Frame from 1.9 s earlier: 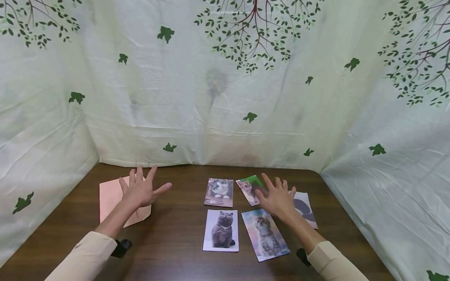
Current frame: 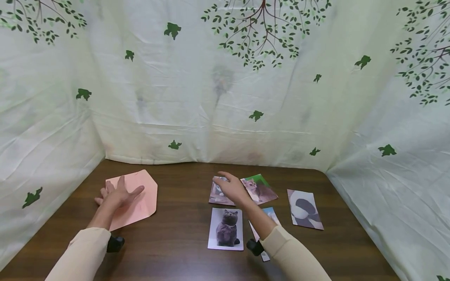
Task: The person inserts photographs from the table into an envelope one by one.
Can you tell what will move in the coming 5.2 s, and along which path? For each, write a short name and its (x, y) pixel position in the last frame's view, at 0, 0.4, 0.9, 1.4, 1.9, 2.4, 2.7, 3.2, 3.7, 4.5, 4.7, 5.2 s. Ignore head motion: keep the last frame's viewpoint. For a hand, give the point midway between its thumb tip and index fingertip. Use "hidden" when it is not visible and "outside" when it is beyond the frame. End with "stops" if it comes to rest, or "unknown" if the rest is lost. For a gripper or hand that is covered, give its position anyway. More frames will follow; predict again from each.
pink envelope: (131, 199) (131, 199) (131, 199) (132, 200) (136, 202) (146, 206) (145, 207) (147, 207) (150, 207) (167, 206) stops
left hand: (125, 182) (126, 184) (126, 186) (128, 188) (132, 191) (143, 195) (142, 196) (144, 195) (148, 196) (166, 192) (168, 195) (167, 198)
right hand: (208, 175) (206, 178) (197, 182) (190, 186) (190, 187) (198, 184) (199, 184) (201, 184) (204, 183) (229, 177) (235, 176) (240, 175)

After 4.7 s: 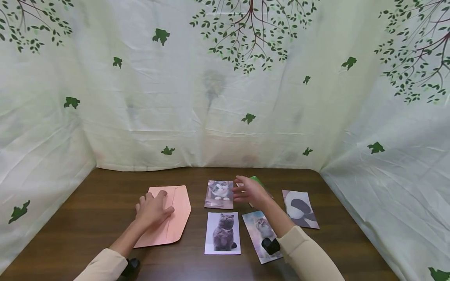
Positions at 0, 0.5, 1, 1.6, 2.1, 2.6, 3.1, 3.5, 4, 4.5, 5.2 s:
pink envelope: (164, 215) (163, 216) (165, 214) (176, 211) (190, 208) (189, 208) (182, 207) stops
left hand: (163, 202) (162, 204) (163, 200) (173, 196) (185, 195) (185, 195) (178, 195) stops
right hand: (230, 179) (234, 178) (247, 175) (264, 178) (279, 179) (296, 182) (310, 192) (312, 196) (314, 200) (312, 202) (311, 203)

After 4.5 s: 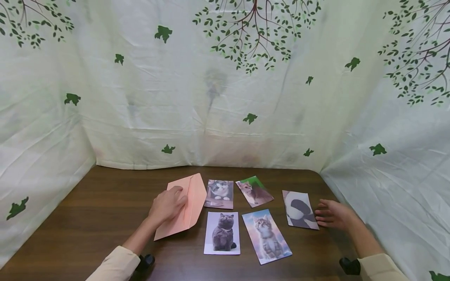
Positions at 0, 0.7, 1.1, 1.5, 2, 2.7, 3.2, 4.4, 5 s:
photo of gray and white rounded shapes: (300, 210) (297, 208) (295, 206) (293, 207) (291, 206) (290, 204) (290, 205) (285, 191) (267, 183)
right hand: (313, 203) (311, 204) (310, 205) (308, 205) (301, 205) (296, 204) (296, 203) (291, 188) (272, 179)

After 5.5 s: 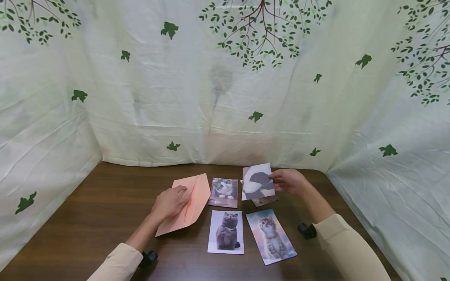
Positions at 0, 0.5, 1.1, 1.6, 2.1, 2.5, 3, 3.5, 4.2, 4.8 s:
photo of gray and white rounded shapes: (258, 182) (243, 181) (225, 185) (215, 191) (210, 194) (204, 193) (200, 194) (198, 195) (197, 196) (194, 198)
right hand: (262, 176) (248, 176) (230, 179) (219, 184) (214, 185) (208, 184) (203, 184) (200, 186) (195, 189) (192, 191)

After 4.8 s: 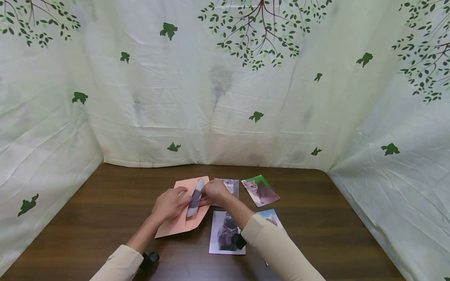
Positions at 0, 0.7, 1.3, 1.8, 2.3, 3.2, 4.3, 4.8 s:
right hand: (193, 192) (193, 192) (189, 193) (188, 194) (187, 194) (187, 194) (215, 179) (232, 174)

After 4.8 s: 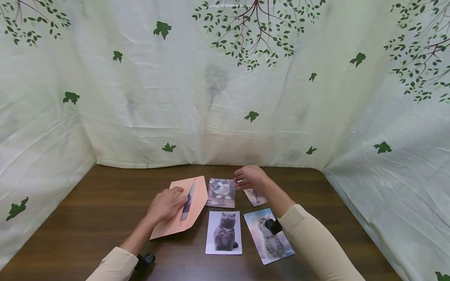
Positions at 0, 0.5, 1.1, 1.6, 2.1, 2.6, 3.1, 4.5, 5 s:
right hand: (228, 174) (244, 173) (260, 184) (263, 197) (263, 205) stops

